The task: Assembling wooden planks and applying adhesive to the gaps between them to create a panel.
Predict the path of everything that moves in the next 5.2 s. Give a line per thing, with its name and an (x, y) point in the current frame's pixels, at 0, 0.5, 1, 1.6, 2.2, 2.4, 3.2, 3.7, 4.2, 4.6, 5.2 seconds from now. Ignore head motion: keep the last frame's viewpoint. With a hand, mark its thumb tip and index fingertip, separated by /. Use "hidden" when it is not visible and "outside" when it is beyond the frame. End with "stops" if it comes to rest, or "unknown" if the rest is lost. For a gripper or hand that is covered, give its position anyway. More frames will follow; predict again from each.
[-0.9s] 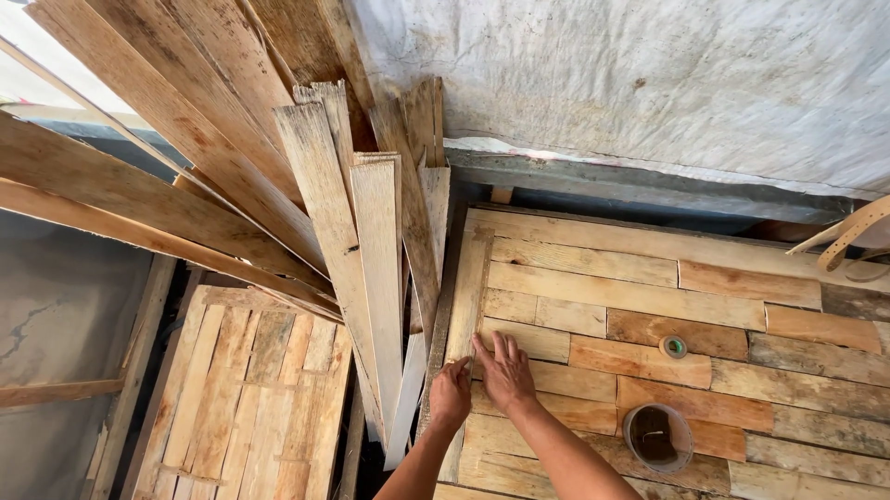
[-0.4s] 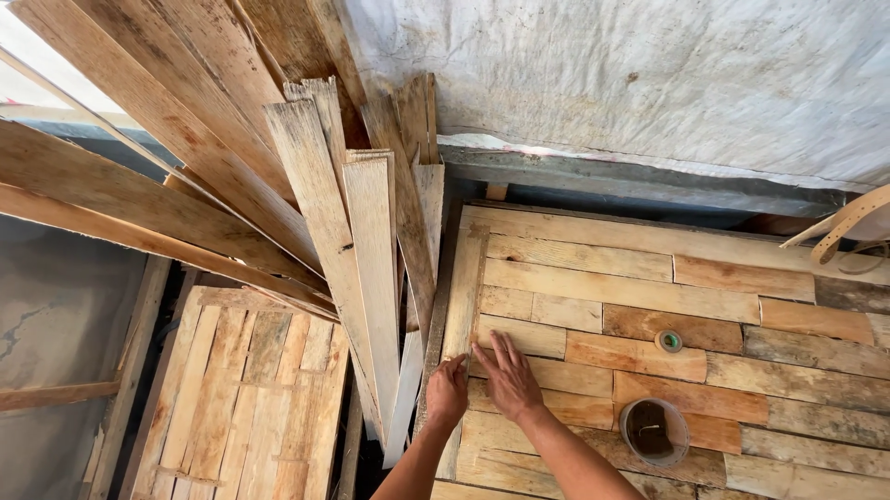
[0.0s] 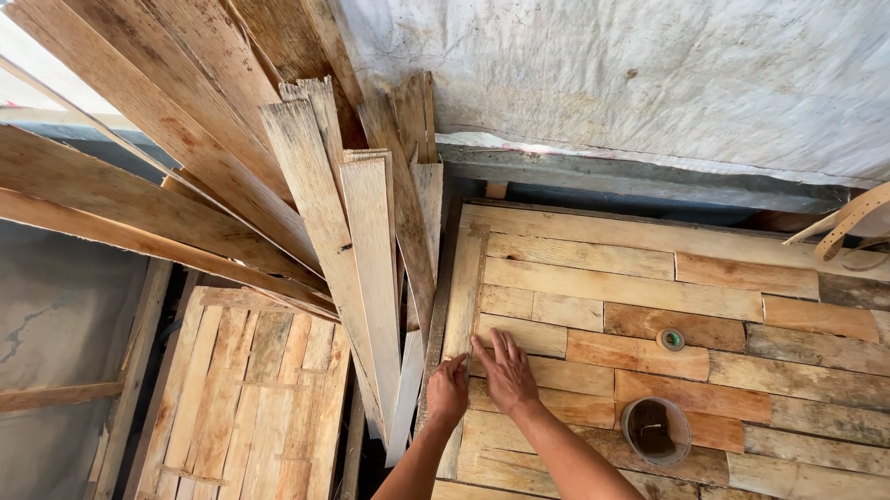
right hand: (505, 372)/(474, 336) (504, 370)/(480, 327) (495, 352)/(483, 345) (481, 328)/(486, 335) (490, 313)/(488, 327) (487, 313)/(488, 329) (479, 318)/(485, 330) (470, 352)/(489, 323) (470, 352)/(488, 324) (470, 352)/(489, 327) (488, 305)/(485, 330)

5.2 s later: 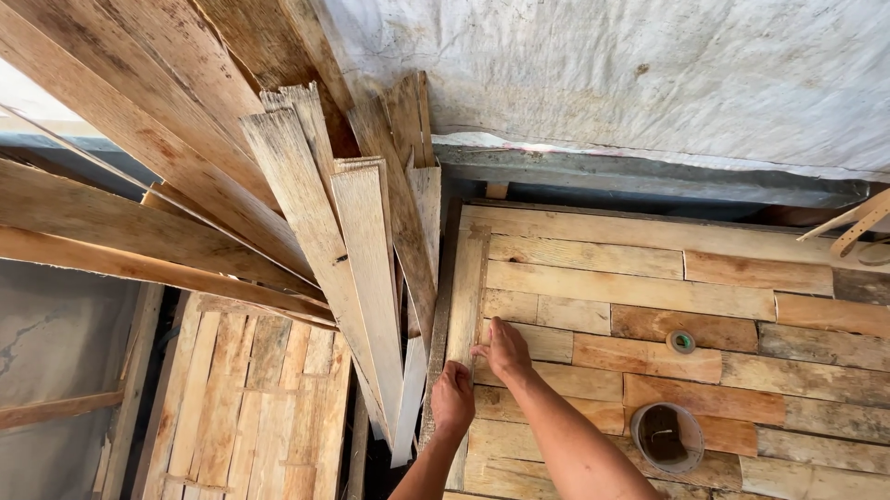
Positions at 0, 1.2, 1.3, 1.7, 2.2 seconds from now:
strip of brown tape: (481, 294) (484, 320) stops
left hand: (461, 372)/(464, 375) (457, 398)/(463, 394) (457, 399)/(463, 396) (458, 400)/(463, 397) (462, 401)/(466, 404)
right hand: (493, 315)/(491, 341) (507, 383)/(508, 405) (509, 386)/(506, 409) (510, 385)/(501, 411) (507, 395)/(504, 419)

